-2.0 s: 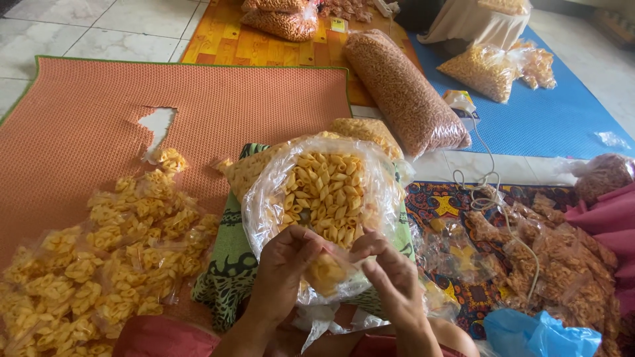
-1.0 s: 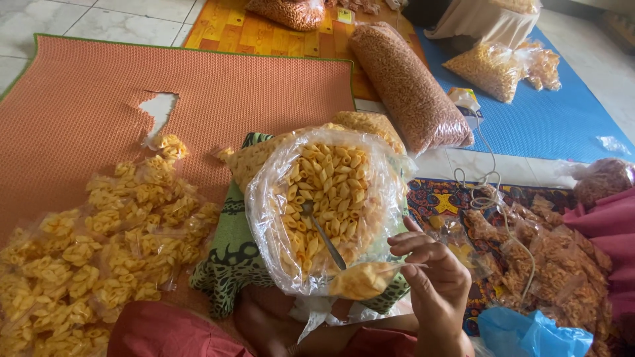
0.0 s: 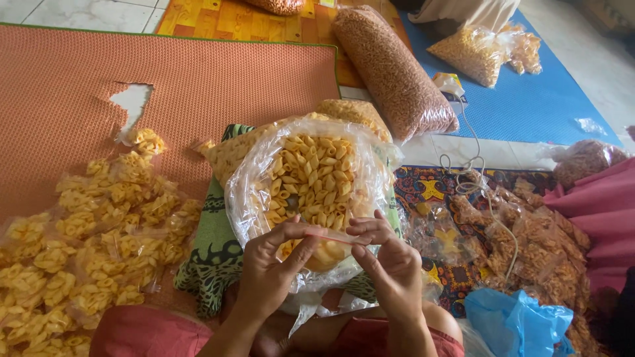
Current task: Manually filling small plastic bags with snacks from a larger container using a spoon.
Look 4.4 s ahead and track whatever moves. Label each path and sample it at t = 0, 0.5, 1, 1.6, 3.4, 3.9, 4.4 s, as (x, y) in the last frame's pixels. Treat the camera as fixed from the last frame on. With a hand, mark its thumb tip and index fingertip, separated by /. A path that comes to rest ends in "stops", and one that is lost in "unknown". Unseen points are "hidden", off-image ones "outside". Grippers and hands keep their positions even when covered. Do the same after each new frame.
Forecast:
small clear zip bag of snacks: (327, 250) (326, 248) (321, 258) (326, 334) hidden hidden hidden
small clear zip bag of snacks: hidden hidden hidden hidden hidden (405, 191) (354, 203)
left hand: (317, 243)/(321, 240) (312, 241)/(315, 238) (325, 253)/(322, 253) (301, 329)/(312, 333) unknown
right hand: (351, 253)/(352, 248) (343, 250)/(342, 233) (334, 256)/(331, 254) (337, 319)/(363, 277) (397, 240)/(393, 230) (405, 204)/(409, 201) (367, 233)/(370, 223)

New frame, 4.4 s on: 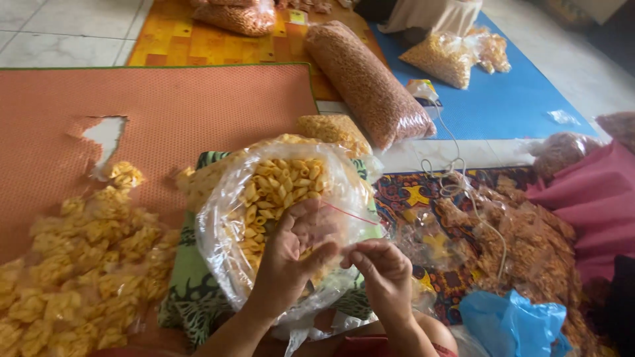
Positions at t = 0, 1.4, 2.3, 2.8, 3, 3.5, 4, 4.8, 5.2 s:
small clear zip bag of snacks: (339, 230) (290, 263) (242, 251) (261, 263) (274, 255) (284, 225) (292, 229) (279, 227) (266, 225)
metal spoon: hidden hidden (295, 263) (321, 241) (349, 237) (371, 241) (328, 232) (370, 246) (331, 253)
left hand: (332, 253)/(319, 202) (281, 262)/(294, 239) (270, 271)/(257, 221) (292, 270)/(271, 231) (294, 261)/(282, 229) (302, 233)/(290, 202) (320, 237)/(298, 208) (303, 235)/(287, 211) (300, 238)/(271, 199)
right hand: (357, 259)/(359, 248) (302, 294)/(287, 280) (305, 293)/(298, 283) (341, 254)/(334, 244) (374, 252)/(369, 244) (422, 263)/(418, 246) (341, 258)/(323, 241) (400, 271)/(397, 259) (337, 261)/(338, 255)

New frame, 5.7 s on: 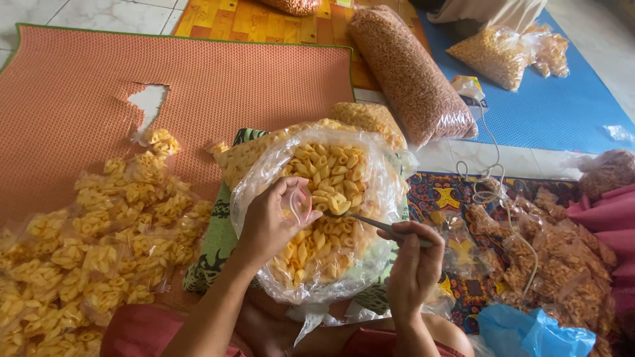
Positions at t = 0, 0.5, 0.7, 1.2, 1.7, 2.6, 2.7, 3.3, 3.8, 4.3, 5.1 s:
small clear zip bag of snacks: (297, 205) (309, 200) (314, 198) (316, 199) (311, 193) (290, 198) (292, 202) (318, 197) (318, 195) (321, 199) (319, 222)
metal spoon: (373, 223) (400, 210) (392, 204) (402, 186) (390, 187) (367, 223) (383, 221) (385, 203) (369, 218) (356, 223) (362, 245)
left hand: (315, 216)/(304, 184) (321, 209)/(310, 184) (328, 210)/(317, 181) (338, 209)/(323, 178) (331, 204)/(320, 179) (313, 208)/(301, 179) (314, 214)/(304, 183) (334, 207)/(323, 178) (338, 208)/(325, 174) (344, 213)/(335, 180) (326, 244)/(344, 178)
right hand: (412, 238)/(412, 225) (450, 217)/(449, 200) (430, 205)/(425, 186) (418, 174)/(411, 139) (406, 186)/(405, 151) (405, 231)/(400, 222) (422, 230)/(418, 220) (403, 204)/(401, 179) (376, 221)/(377, 199) (370, 233)/(365, 214) (344, 222)/(343, 197)

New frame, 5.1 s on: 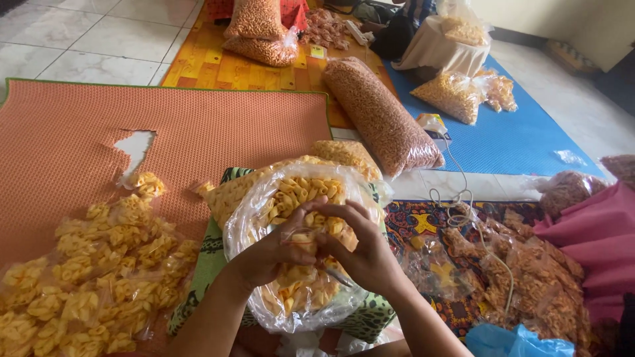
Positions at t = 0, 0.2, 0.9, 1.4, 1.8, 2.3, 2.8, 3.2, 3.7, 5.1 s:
small clear zip bag of snacks: (302, 241) (306, 242) (313, 238) (311, 250) (318, 251) (317, 260) (311, 260) (317, 259) (317, 283) (318, 292)
left hand: (308, 260)/(324, 199) (321, 265)/(320, 205) (320, 262)/(314, 218) (323, 259)/(321, 236) (310, 241)/(313, 236) (316, 254)/(317, 246) (326, 283)/(318, 241) (318, 285)/(312, 247) (305, 274)/(303, 266) (314, 301)/(309, 279)
right hand: (324, 239)/(322, 217) (333, 226)/(331, 222) (327, 228)/(332, 217) (323, 240)/(326, 240) (337, 240)/(336, 239) (328, 251)/(332, 250) (326, 264)/(328, 247) (341, 250)/(334, 242) (336, 282)/(339, 277) (335, 295)/(334, 290)

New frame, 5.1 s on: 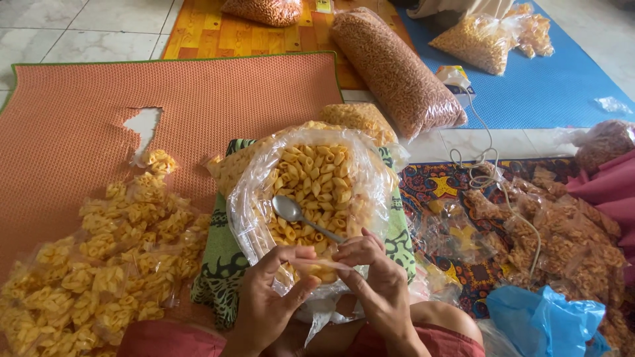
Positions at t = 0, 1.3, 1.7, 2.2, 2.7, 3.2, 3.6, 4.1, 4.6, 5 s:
small clear zip bag of snacks: (321, 272) hidden hidden (96, 247) hidden hidden hidden hidden hidden hidden
small empty clear zip bag: hidden hidden hidden hidden hidden hidden (433, 248) (409, 297) (358, 272) (359, 269)
bunch of empty clear zip bags: hidden hidden hidden hidden hidden (419, 265) (434, 252) (418, 297) (418, 235) (399, 236)
left hand: (317, 281)/(312, 259) outside outside (87, 261)/(76, 269) (147, 281)/(137, 262) (182, 276)/(172, 270) (294, 310)/(289, 313) (394, 308)/(391, 286) (353, 279)/(346, 264) (353, 279)/(350, 261)
right hand: (340, 274)/(338, 270) (330, 351)/outside (353, 340)/(352, 322) (436, 254)/(437, 247) (410, 282)/(405, 271) (430, 261)/(433, 261) (461, 265)/(469, 240) (413, 311)/(421, 268) (415, 245)/(431, 223) (410, 244)/(419, 218)

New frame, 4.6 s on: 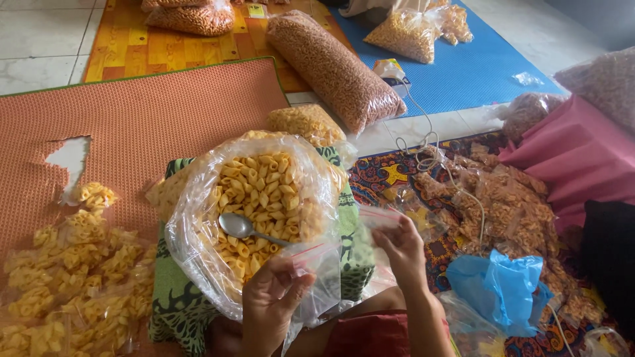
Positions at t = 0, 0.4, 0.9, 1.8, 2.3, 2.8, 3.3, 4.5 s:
metal spoon: (264, 236) (264, 236) (264, 236) (264, 236) (264, 236) (264, 236) (264, 236) (303, 260)
small empty clear zip bag: (316, 278) (316, 275) (295, 293) (296, 306) (284, 303) (280, 342) (279, 341) (244, 263)
bunch of empty clear zip bags: (375, 228) (354, 233) (382, 247) hidden hidden hidden hidden hidden
left hand: (311, 286)/(302, 272) (311, 286)/(305, 268) (285, 294)/(276, 290) (298, 308)/(271, 281) (294, 325)/(262, 292) (302, 338)/(272, 303) (299, 348)/(295, 314) (266, 276)/(261, 260)
right hand: (373, 238)/(386, 214) (364, 240)/(371, 213) (395, 242)/(396, 237) (313, 307)/(304, 296) (304, 327)/(297, 320) outside outside (322, 264)/(316, 256)

